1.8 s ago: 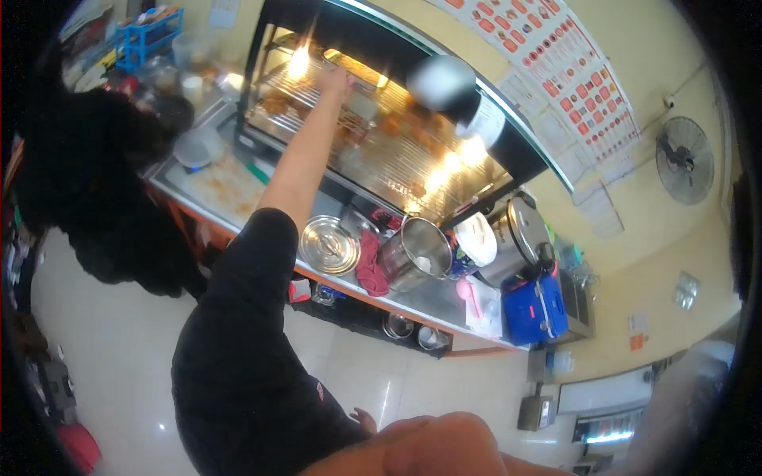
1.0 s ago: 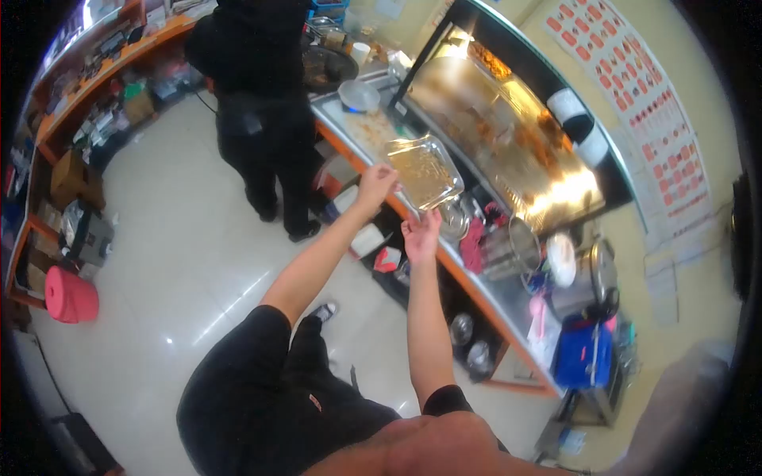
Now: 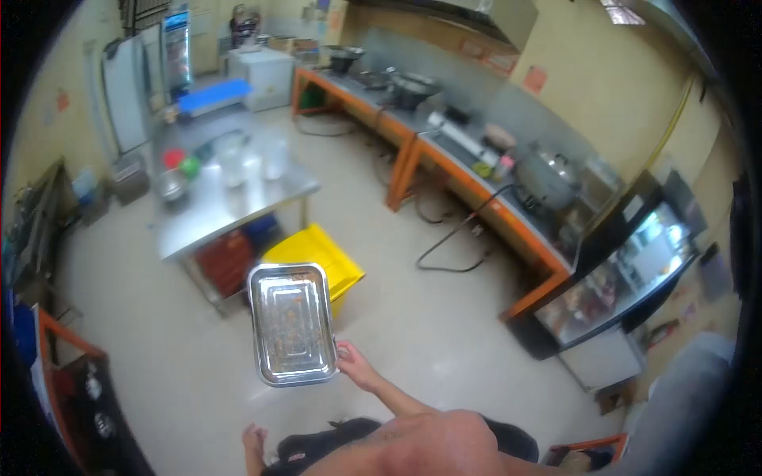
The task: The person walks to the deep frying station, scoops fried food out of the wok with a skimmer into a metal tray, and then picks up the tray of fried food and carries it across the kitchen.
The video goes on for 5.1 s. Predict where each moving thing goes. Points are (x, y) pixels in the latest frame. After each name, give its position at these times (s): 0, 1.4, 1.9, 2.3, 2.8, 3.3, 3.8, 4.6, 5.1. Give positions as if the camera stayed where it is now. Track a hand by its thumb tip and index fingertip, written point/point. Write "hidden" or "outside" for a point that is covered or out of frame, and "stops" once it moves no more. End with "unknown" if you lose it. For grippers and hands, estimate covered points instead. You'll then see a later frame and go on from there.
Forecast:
small rectangular steel tray: (292, 324) (361, 106) (363, 89) (371, 95) (372, 87) stops
round fine-mesh skimmer: hidden hidden (378, 77) (378, 77) (378, 77) (381, 75) (387, 57) (412, 64) (407, 66)
left hand: (252, 424)/(255, 424) (377, 20)/(377, 12) (314, 40)/(314, 38) (295, 48)/(293, 49) (303, 42)/(303, 43) (300, 47)/(300, 49) (311, 48)/(312, 50) (324, 49)/(325, 50) (323, 49)/(324, 50)
right hand: (336, 366)/(334, 349) (378, 107)/(378, 108) (364, 87)/(367, 89) (372, 95)/(374, 97) (343, 70)/(348, 68) (362, 67)/(366, 65) (373, 49)/(375, 49) (384, 53)/(386, 54) (384, 51)/(384, 50)

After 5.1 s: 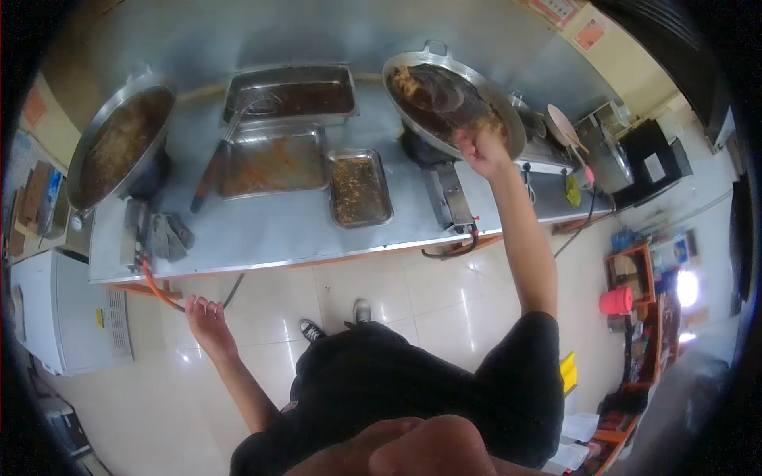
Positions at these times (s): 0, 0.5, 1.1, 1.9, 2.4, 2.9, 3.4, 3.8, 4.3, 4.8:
round fine-mesh skimmer: (435, 90) (451, 87) (462, 99) (487, 120) (478, 113) (457, 98) (432, 85) (442, 77) (457, 87) (487, 56)
golden fried food pieces: (489, 126) (489, 126) (489, 126) (490, 124) (480, 114) (462, 100) (436, 88) (443, 80) (456, 89) (487, 57)
left hand: (193, 306)/(194, 297) (201, 288)/(204, 278) (217, 270)/(219, 259) (203, 282)/(204, 271) (200, 290)/(201, 279) (195, 298)/(195, 288) (199, 295)/(200, 284) (198, 296)/(200, 287) (216, 293)/(218, 281) (211, 313)/(218, 309)
right hand: (467, 138)/(462, 132) (463, 147)/(465, 140) (474, 150)/(475, 144) (494, 154)/(496, 149) (495, 147)/(490, 141) (490, 135)/(486, 133) (478, 135)/(472, 131) (474, 137)/(469, 136) (490, 142)/(491, 144) (509, 127)/(504, 119)

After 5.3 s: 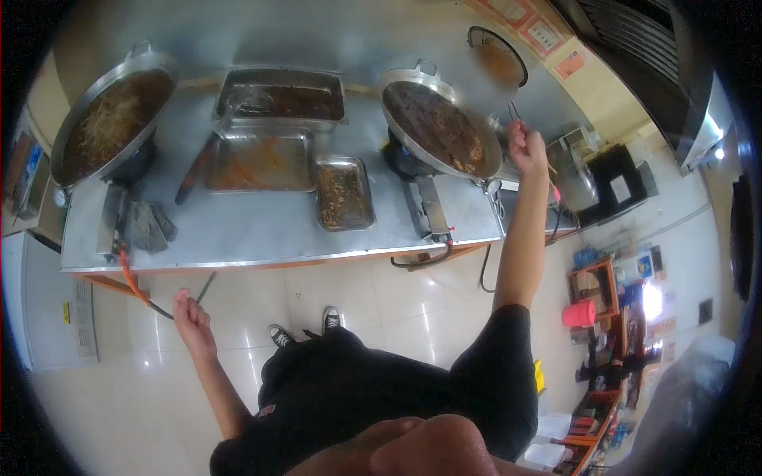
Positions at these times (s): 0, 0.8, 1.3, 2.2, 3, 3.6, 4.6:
round fine-mesh skimmer: (498, 59) (464, 77) (484, 60) (436, 119) (395, 78) (343, 181) (348, 176)
golden fried food pieces: (498, 63) (466, 81) (487, 61) (442, 114) (399, 74) (353, 176) (334, 191)
left hand: (182, 298)/(187, 291) (174, 312)/(181, 311) (174, 314)/(181, 312) (176, 330)/(182, 326) (179, 323)/(185, 322) (183, 326)/(189, 323) (186, 306)/(192, 303)
right hand: (517, 128)/(516, 124) (493, 141)/(495, 138) (503, 133)/(500, 135) (480, 155)/(478, 154) (456, 189)/(452, 192) (374, 285)/(371, 288) (377, 304)/(376, 301)

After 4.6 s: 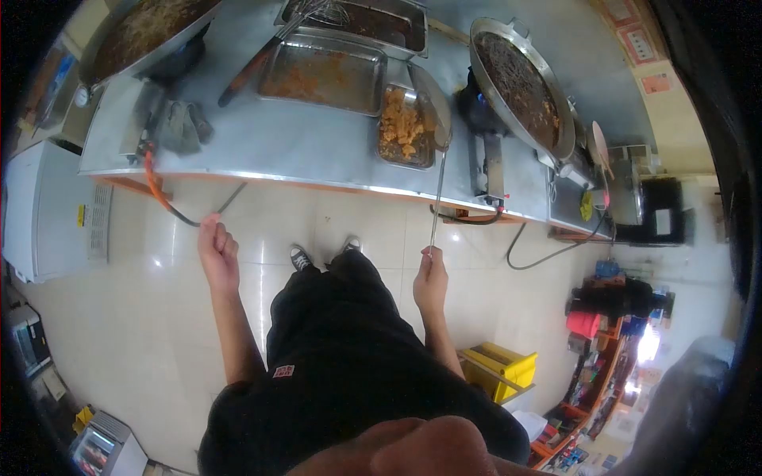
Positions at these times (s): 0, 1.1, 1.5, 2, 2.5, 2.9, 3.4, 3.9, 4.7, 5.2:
round fine-mesh skimmer: (431, 109) (419, 86) (414, 91) (421, 93) (415, 104) (413, 104) (409, 103) (441, 19) (546, 93) (533, 80)
left hand: (211, 222)/(218, 220) (200, 233)/(207, 232) (200, 235)/(208, 237) (207, 233)/(216, 233) (213, 234)/(220, 232) (212, 232)/(220, 229) (211, 226)/(220, 224) (215, 219)/(222, 218) (261, 196)/(270, 191) (265, 201)/(274, 198)
right hand: (428, 257)/(427, 254) (427, 241)/(417, 244) (414, 245)/(408, 241) (404, 255)/(402, 243) (401, 257)/(400, 244) (400, 258)/(394, 243) (399, 260)/(394, 245) (445, 223)/(433, 208) (621, 184)/(609, 179) (601, 149)/(589, 146)

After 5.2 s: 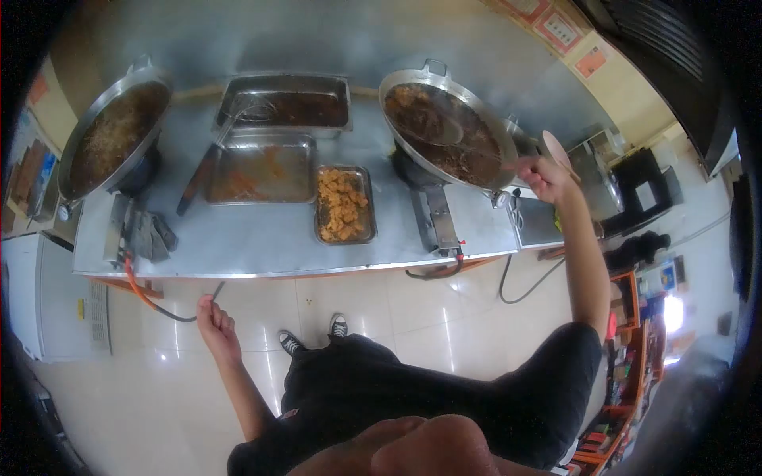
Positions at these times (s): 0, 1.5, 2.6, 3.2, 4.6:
round fine-mesh skimmer: (429, 123) (457, 100) (445, 106) (444, 100) (496, 44)
left hand: (204, 303)/(210, 299) (197, 288)/(204, 288) unknown
right hand: (522, 163)/(510, 165) (501, 174)/(493, 166) (418, 203)/(419, 191) (424, 193)/(424, 181) (515, 161)/(507, 152)

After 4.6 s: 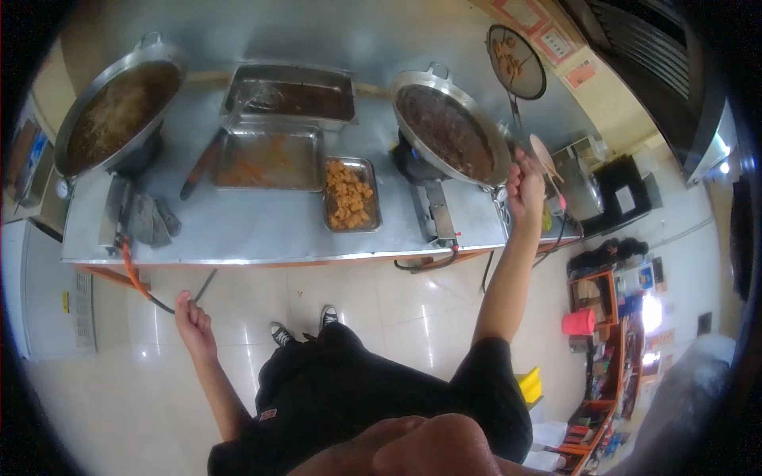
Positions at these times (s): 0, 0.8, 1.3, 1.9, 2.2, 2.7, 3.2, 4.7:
round fine-mesh skimmer: (517, 63) (331, 141) (333, 155) (304, 71) (341, 43) (518, 130) (515, 156) (479, 122)
left hand: (182, 299)/(189, 295) (178, 320)/(183, 319) (181, 311)/(188, 313) (179, 333)/(186, 330) (203, 327)/(207, 325) (258, 317)/(262, 314) (297, 336)/(299, 333) (307, 372)/(307, 368)
right hand: (524, 160)/(517, 152) (394, 267)/(381, 257) (374, 293)/(362, 272) (330, 126)/(329, 112) (410, 108)/(403, 95) (565, 201)/(561, 192) (554, 213)/(546, 208) (521, 168)/(513, 164)

